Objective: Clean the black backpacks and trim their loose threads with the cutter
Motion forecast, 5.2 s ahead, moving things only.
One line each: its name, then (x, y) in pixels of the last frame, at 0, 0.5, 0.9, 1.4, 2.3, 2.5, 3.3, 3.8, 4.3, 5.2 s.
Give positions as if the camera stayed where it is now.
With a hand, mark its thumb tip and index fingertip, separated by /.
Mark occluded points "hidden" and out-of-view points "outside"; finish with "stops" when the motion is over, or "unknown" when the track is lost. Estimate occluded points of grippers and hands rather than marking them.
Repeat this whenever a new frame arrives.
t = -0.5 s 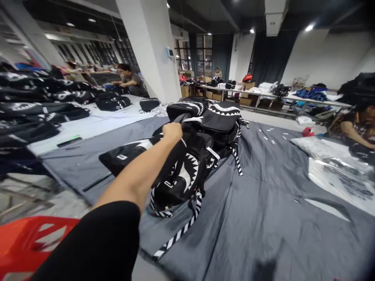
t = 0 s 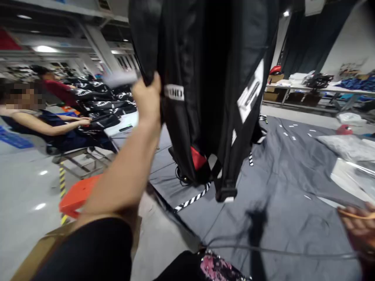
orange air blow gun: hidden hidden (315, 280) outside (292, 231) (275, 218) (309, 225) (332, 248) outside outside
black shark-mouth backpack: (205, 86) (251, 201) (255, 201) (260, 207) (259, 209) (260, 212) (258, 213) (262, 212) (264, 209) (267, 209)
left hand: (153, 73)/(159, 83) (245, 231)/(246, 232) (237, 184)/(235, 169) (233, 212)/(225, 202) (230, 206)/(235, 215) (231, 205)/(236, 214) (254, 228)/(248, 207) (255, 217)/(259, 229) (228, 209)/(229, 208) (242, 208)/(255, 225)

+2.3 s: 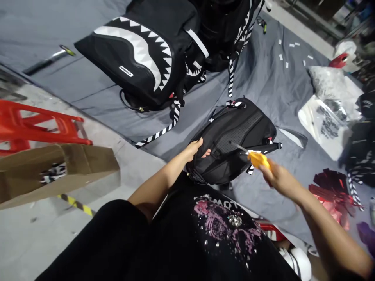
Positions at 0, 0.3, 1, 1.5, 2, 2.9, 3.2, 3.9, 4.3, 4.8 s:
orange air blow gun: (258, 160) (245, 150) (273, 155) (283, 168) (256, 205) (247, 193) (248, 199) (217, 212) (216, 204) (217, 209)
black shark-mouth backpack: (233, 142) (233, 144) (231, 146) (235, 145) (237, 142) (240, 143) (241, 141) (239, 140) (237, 140) (243, 141)
left hand: (203, 140)/(208, 147) (205, 139)/(209, 146) (225, 158)/(221, 141) (227, 149)/(229, 157) (200, 143)/(202, 141) (215, 142)/(226, 155) (213, 143)/(223, 157) (222, 147)/(227, 160) (214, 176)/(223, 163) (231, 169)/(248, 162)
right hand: (261, 167)/(261, 169) (254, 142)/(255, 142) (275, 154)/(277, 155) (285, 169)/(286, 169) (258, 213)/(258, 210) (244, 197)/(247, 198) (245, 204)/(246, 205) (213, 217)/(214, 218) (212, 209)/(213, 210) (216, 212)/(216, 208)

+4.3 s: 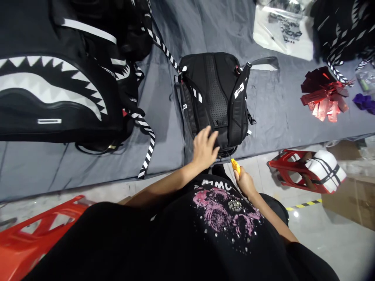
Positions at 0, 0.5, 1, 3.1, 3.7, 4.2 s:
orange air blow gun: (236, 167) (239, 169) (249, 163) (256, 110) (252, 149) (251, 134)
black shark-mouth backpack: (212, 103) (218, 100) (232, 97) (232, 107) (242, 112) (243, 110)
left hand: (217, 148)/(216, 132) (226, 132)/(235, 115) (230, 148)/(231, 147) (234, 104)/(227, 116) (246, 112)/(238, 119) (244, 111)/(236, 116)
right hand: (236, 172)/(238, 172) (239, 171)/(238, 169) (250, 168)/(246, 162) (259, 117)/(263, 117) (253, 152)/(257, 148) (245, 142)/(247, 139)

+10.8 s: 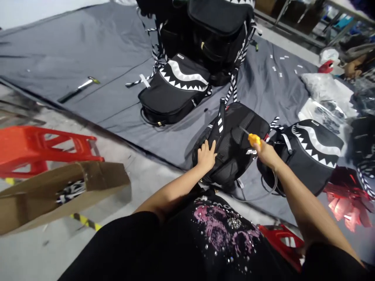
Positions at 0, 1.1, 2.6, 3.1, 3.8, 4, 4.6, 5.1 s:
orange air blow gun: (254, 140) (278, 131) (257, 193) (250, 194) (245, 192) (245, 195) (244, 189) (241, 192)
black shark-mouth backpack: (231, 144) (231, 144) (237, 142) (238, 139) (239, 137) (238, 138) stops
left hand: (217, 153)/(214, 142) (233, 162)/(230, 146) (200, 145)/(210, 150) (204, 141)/(218, 151) (207, 138)/(222, 151) (213, 142)/(222, 153) (215, 143)/(224, 154) (215, 145)/(224, 157)
right hand: (249, 149)/(250, 150) (276, 134)/(280, 135) (257, 197)/(257, 195) (249, 201)/(252, 200) (242, 197)/(246, 198) (242, 199)/(244, 200) (240, 195)/(243, 196) (238, 198)/(241, 197)

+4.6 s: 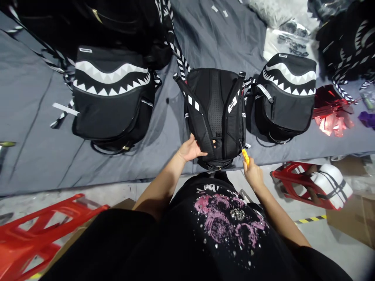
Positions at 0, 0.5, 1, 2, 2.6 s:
orange air blow gun: (246, 157) (244, 160) (236, 185) (248, 160) (248, 162)
black shark-mouth backpack: (214, 117) (213, 115) (213, 117) (232, 105) (195, 118)
left hand: (194, 132)/(210, 138) (197, 134)/(212, 140) (206, 150)/(195, 136) (230, 126)/(230, 104) (215, 153)/(210, 137)
right hand: (244, 164)/(247, 162) (244, 167)/(246, 165) (234, 188)/(236, 187) (248, 165)/(245, 164) (249, 164)/(246, 164)

